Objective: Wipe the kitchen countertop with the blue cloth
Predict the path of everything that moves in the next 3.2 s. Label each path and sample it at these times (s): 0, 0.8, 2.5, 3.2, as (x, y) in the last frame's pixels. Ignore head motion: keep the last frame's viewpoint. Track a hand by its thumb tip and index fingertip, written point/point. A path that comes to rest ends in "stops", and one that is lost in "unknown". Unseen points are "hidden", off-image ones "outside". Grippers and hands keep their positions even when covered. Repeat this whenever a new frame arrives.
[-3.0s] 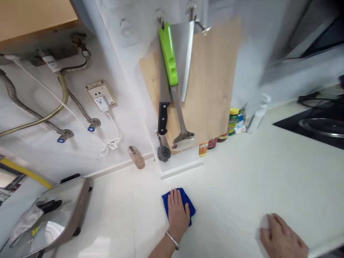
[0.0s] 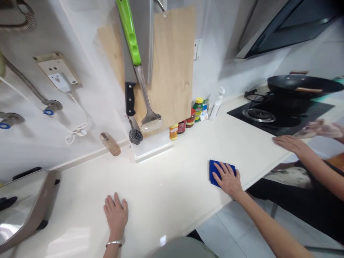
blue cloth: (222, 174) (182, 214) (213, 130) (190, 151)
right hand: (213, 173)/(213, 164) (173, 223)/(171, 200) (205, 128)/(208, 123) (183, 154)/(180, 144)

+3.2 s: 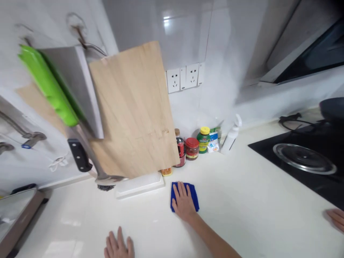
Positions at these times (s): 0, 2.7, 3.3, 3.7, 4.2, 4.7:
blue cloth: (184, 197) (186, 197) outside (251, 257) (170, 253) (170, 254)
left hand: (126, 238)/(118, 229) (127, 239)/(119, 228) (131, 239)/(121, 226) (129, 240)/(121, 229) (135, 242)/(133, 229) outside/(179, 235)
right hand: (175, 200)/(174, 184) (174, 200)/(175, 185) outside/(219, 249) (234, 251)/(232, 228) (162, 256)/(159, 235) outside

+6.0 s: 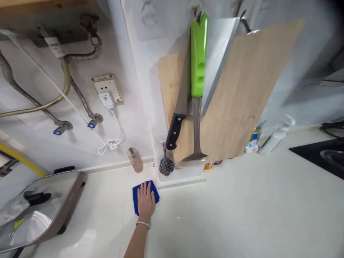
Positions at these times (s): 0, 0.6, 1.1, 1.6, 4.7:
blue cloth: (146, 197) (147, 179) (149, 223) outside (220, 228)
left hand: (151, 192)/(149, 183) (153, 176)/(152, 169) (157, 220)/(157, 205) outside/(164, 252) (233, 232)/(224, 214)

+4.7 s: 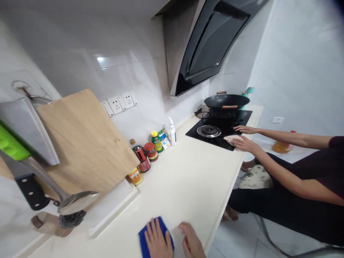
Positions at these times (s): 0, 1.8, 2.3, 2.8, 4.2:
blue cloth: (155, 239) (179, 162) (169, 162) (166, 202) (172, 195)
right hand: (187, 240)/(180, 230) (172, 163)/(174, 155) (162, 166)/(162, 158) (162, 213)/(153, 197) (180, 207)/(172, 204)

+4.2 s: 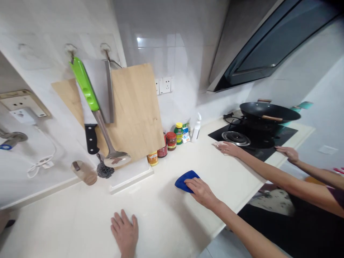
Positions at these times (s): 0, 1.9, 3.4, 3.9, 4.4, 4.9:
blue cloth: (188, 181) (171, 170) (190, 244) outside outside outside
right hand: (192, 193)/(186, 188) (162, 171)/(165, 163) (180, 255)/(177, 229) outside outside outside

